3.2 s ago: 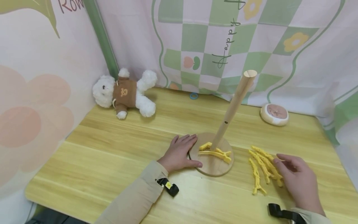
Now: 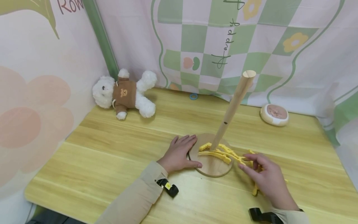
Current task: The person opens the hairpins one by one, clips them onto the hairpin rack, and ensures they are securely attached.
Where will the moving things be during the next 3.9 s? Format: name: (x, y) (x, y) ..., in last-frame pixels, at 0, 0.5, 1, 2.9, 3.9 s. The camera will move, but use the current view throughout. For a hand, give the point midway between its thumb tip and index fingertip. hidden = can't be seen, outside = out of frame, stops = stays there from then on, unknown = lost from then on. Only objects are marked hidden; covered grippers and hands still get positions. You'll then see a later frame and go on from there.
yellow hair clip: (233, 154) (225, 153) (222, 153) (219, 153) (216, 152)
right hand: (248, 162) (243, 161) (242, 159) (238, 154) (234, 152)

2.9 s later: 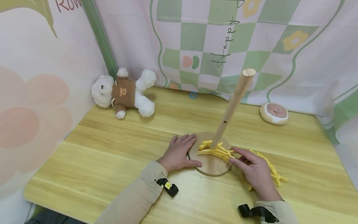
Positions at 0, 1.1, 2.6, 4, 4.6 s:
yellow hair clip: (269, 164) (269, 164) (269, 164) (282, 157) (261, 155)
right hand: (237, 153) (233, 151) (270, 165) (302, 167) (280, 164)

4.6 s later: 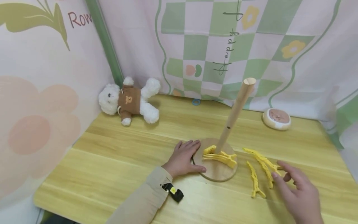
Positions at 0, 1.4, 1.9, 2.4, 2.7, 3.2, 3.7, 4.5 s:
yellow hair clip: (263, 160) (237, 157) (232, 156) (229, 156) (229, 155) (228, 155) (228, 155) (226, 157)
right hand: (282, 168) (255, 166) (251, 163) (247, 161) stops

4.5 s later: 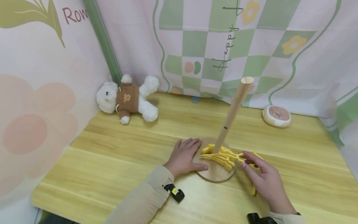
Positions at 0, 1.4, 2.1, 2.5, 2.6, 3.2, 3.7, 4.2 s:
right hand: (248, 158) (242, 160) stops

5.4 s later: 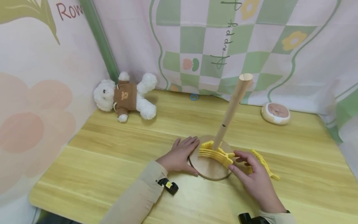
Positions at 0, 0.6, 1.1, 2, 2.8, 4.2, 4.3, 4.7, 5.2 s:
yellow hair clip: (263, 161) (263, 161) (266, 163) (270, 159) (248, 154) (227, 150) (227, 150) (227, 149) (221, 149)
right hand: (239, 159) (259, 162) (274, 170) (291, 167) (268, 166) (248, 156) (248, 155) (247, 155) (242, 153)

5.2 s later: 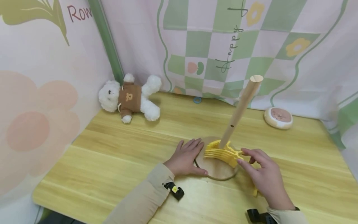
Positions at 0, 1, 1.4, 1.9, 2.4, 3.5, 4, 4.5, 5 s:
yellow hair clip: (256, 174) (256, 174) (256, 174) (256, 174) (256, 174) (255, 170) (258, 171) (270, 163) (256, 157)
right hand: (246, 156) (244, 153) (248, 154) (256, 164) (260, 168) (274, 181) (279, 182) (293, 175) (278, 167)

